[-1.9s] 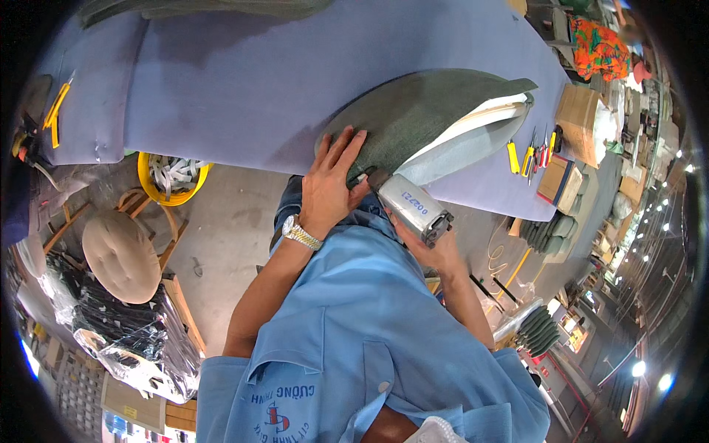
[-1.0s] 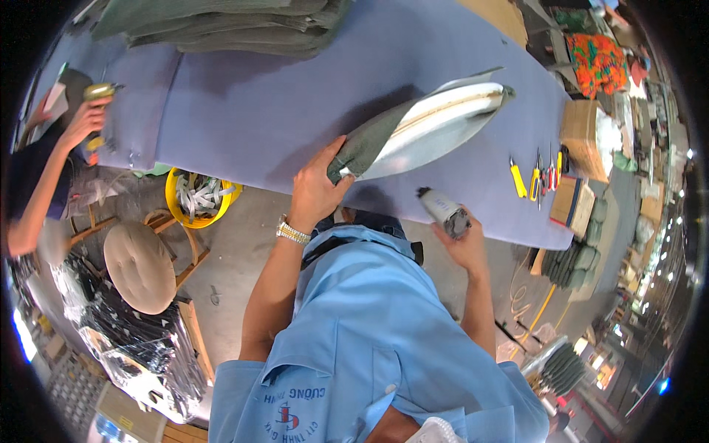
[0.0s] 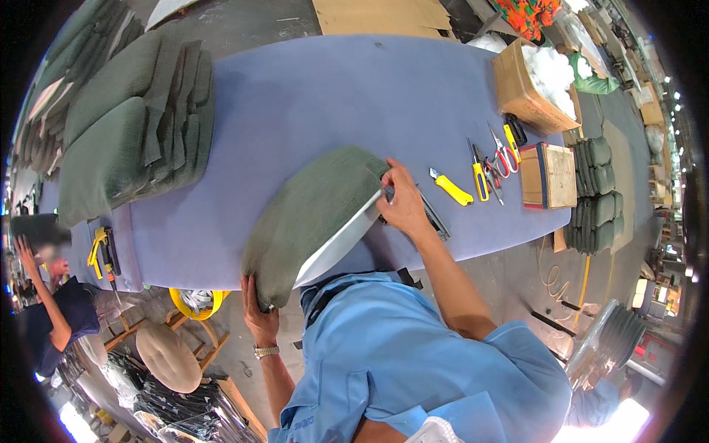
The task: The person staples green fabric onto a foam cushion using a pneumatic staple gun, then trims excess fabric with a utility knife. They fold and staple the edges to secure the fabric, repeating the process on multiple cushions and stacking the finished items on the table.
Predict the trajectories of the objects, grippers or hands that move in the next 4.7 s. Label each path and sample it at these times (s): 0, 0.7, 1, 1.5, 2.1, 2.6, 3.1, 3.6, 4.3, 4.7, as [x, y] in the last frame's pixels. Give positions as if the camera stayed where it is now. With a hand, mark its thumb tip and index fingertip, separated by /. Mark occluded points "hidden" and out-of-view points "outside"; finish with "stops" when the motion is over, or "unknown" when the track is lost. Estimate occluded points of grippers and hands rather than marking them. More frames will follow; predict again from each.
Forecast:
green fabric-covered cushion: [312, 216] [317, 217] [331, 256] [336, 248] [357, 234] [355, 228] [349, 232] [350, 234] [336, 243] [339, 239]
silver pneumatic staple gun: [432, 216] [432, 216] [432, 216] [432, 216] [432, 216] [432, 216] [432, 216] [432, 216] [436, 234] [414, 248]
left hand: [273, 301]/[251, 275] [276, 305]/[255, 277] [287, 347]/[265, 316] [312, 305]/[297, 249] [345, 245]/[357, 204] [340, 249]/[368, 212] [364, 241]/[374, 202] [374, 224]/[361, 190] [378, 227]/[365, 194] [371, 230]/[366, 191]
right hand: [381, 196]/[384, 184] [383, 200]/[389, 211] [381, 229]/[386, 236] [367, 230]/[374, 233] [367, 229]/[375, 232] [375, 231]/[378, 236] [373, 223]/[370, 239] [375, 226]/[373, 231] [420, 243]/[430, 221] [404, 262]/[409, 228]

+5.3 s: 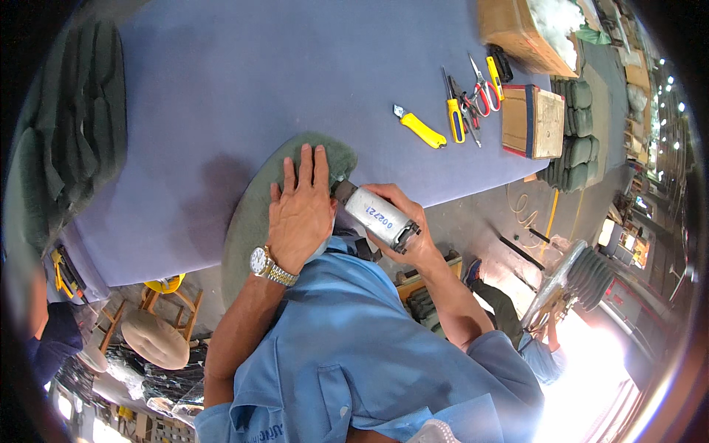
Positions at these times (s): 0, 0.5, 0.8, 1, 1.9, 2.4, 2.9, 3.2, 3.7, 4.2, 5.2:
green fabric-covered cushion: [279, 213] [283, 227] [288, 226] [283, 216] [276, 204] [272, 207] [278, 216] [283, 223] [280, 214] [279, 211] [296, 205]
silver pneumatic staple gun: [377, 216] [366, 202] [365, 204] [365, 207] [367, 215] [369, 223] [362, 212] [356, 216] [360, 218] [358, 230] [323, 225]
left hand: [328, 198]/[316, 150] [295, 156]/[296, 133] [316, 191]/[304, 146] [323, 198]/[300, 151] [318, 200]/[298, 153] [316, 204]/[299, 155] [320, 203]/[319, 145] [288, 179]/[286, 148] [315, 207]/[290, 164] [310, 214]/[289, 167] [300, 210]/[290, 163]
right hand: [366, 232]/[365, 189] [354, 217]/[355, 179] [354, 219]/[357, 180] [354, 221]/[357, 182] [354, 231]/[355, 190] [357, 240]/[356, 195] [349, 229]/[347, 189] [345, 230]/[349, 191] [346, 234]/[350, 194] [346, 244]/[345, 202] [324, 248]/[326, 201]

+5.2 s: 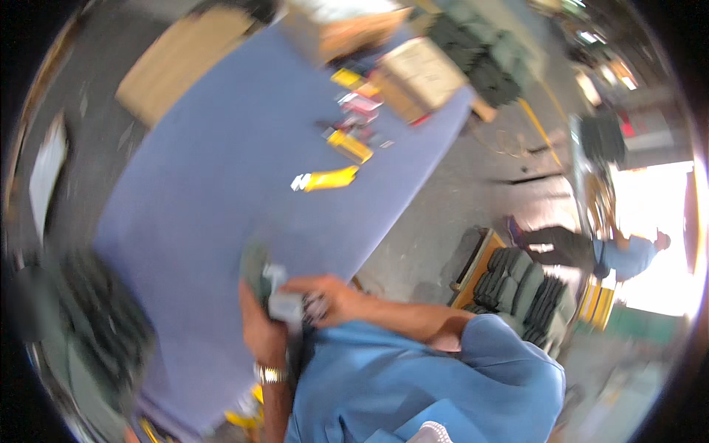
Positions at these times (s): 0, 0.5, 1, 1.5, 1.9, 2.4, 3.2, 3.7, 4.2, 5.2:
green fabric-covered cushion: [271, 305] [256, 311] [265, 294] [279, 296] [274, 295] [269, 294] [269, 296] [268, 296] [275, 300] [276, 292]
silver pneumatic staple gun: [295, 307] [273, 301] [290, 266] [308, 265] [315, 267] [316, 273] [318, 270] [322, 279] [314, 283] [320, 280]
left hand: [278, 305]/[247, 280] [262, 320]/[234, 309] [229, 267]/[228, 255] [274, 283]/[252, 258] [286, 284]/[248, 265] [290, 286]/[250, 267] [293, 286]/[254, 265] [290, 290]/[251, 264] [302, 300]/[258, 260] [292, 299]/[252, 284]
right hand: [309, 322]/[284, 290] [276, 315]/[261, 285] [292, 283]/[278, 258] [313, 282]/[293, 254] [319, 282]/[295, 254] [321, 288]/[293, 261] [324, 289]/[295, 265] [327, 294]/[297, 270] [320, 301]/[297, 273] [326, 298]/[299, 272]

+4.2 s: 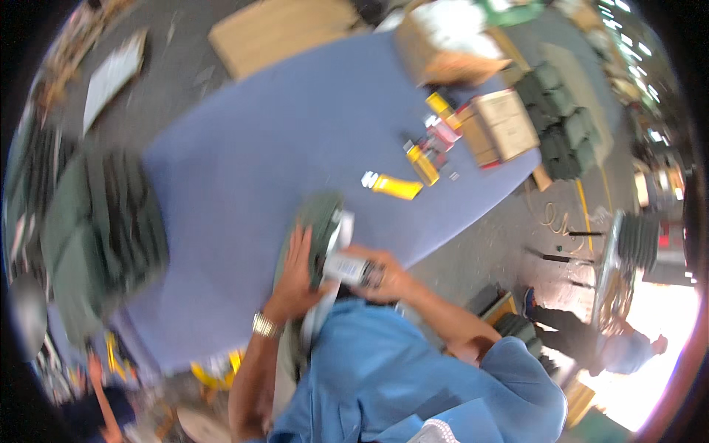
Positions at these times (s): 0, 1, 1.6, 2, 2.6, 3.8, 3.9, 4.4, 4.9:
green fabric-covered cushion: [309, 271] [310, 266] [307, 265] [304, 265] [305, 268] [304, 280] [297, 280] [297, 269] [294, 265]
silver pneumatic staple gun: [351, 269] [359, 269] [362, 272] [362, 273] [363, 276] [344, 276] [334, 274] [346, 268] [344, 273]
left hand: [334, 281]/[309, 229] [323, 277]/[291, 250] [324, 279]/[292, 250] [322, 278]/[292, 246] [320, 281]/[295, 245] [282, 269]/[281, 248] [279, 276]/[277, 252] [311, 283]/[274, 259] [311, 284]/[276, 260]
right hand: [350, 288]/[340, 254] [357, 287]/[343, 254] [359, 287]/[342, 258] [358, 286]/[343, 259] [358, 292]/[343, 263] [341, 291]/[324, 262] [334, 288]/[315, 260] [343, 286]/[325, 257] [341, 289]/[321, 262]

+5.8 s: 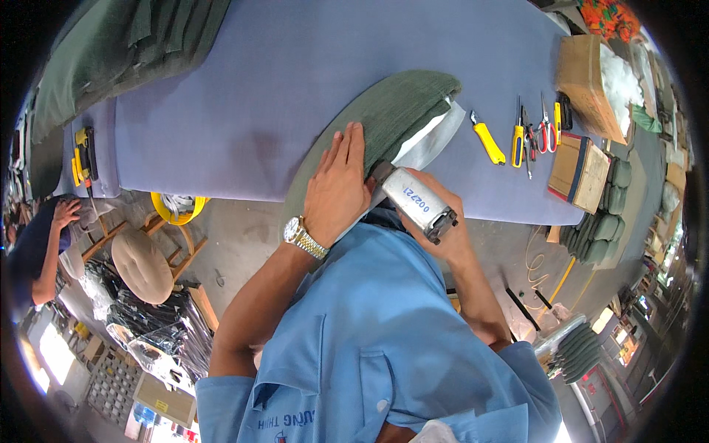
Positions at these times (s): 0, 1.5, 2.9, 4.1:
green fabric-covered cushion: [369, 144] [385, 134] [395, 120] [388, 126]
silver pneumatic staple gun: [414, 200] [438, 158] [434, 173] [425, 174]
left hand: [364, 178]/[355, 125] [373, 118]/[368, 94] [382, 153]/[369, 98] [382, 143]/[370, 90]
right hand: [400, 215]/[403, 174] [425, 172]/[431, 139] [422, 190]/[428, 143] [412, 192]/[415, 149]

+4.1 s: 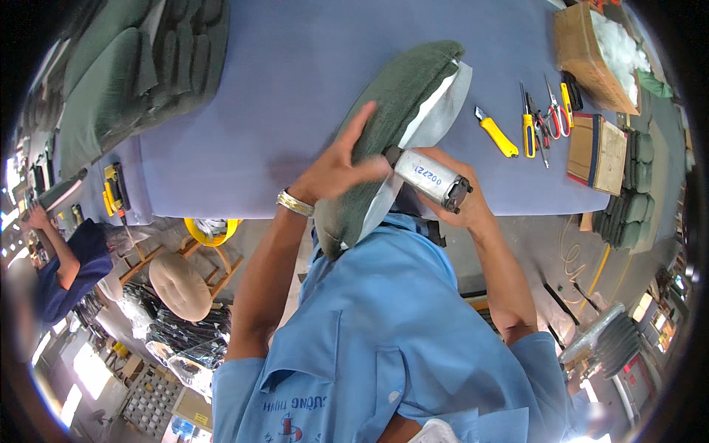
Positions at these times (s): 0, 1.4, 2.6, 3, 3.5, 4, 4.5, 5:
silver pneumatic staple gun: [428, 177] [423, 192] [423, 188] [415, 207] [416, 207] [411, 212] [407, 223] [421, 219]
left hand: [382, 152]/[366, 103] [376, 181]/[356, 127] [381, 186]/[356, 138] [366, 193]/[346, 141] [369, 194]/[350, 141] [370, 195]/[349, 139] [374, 197]/[351, 141] [359, 177]/[332, 131]
right hand: [418, 196]/[413, 154] [415, 208]/[410, 164] [416, 207]/[410, 165] [408, 227]/[403, 174] [408, 229]/[403, 177] [404, 234]/[398, 180] [405, 244]/[395, 191] [420, 236]/[416, 190]

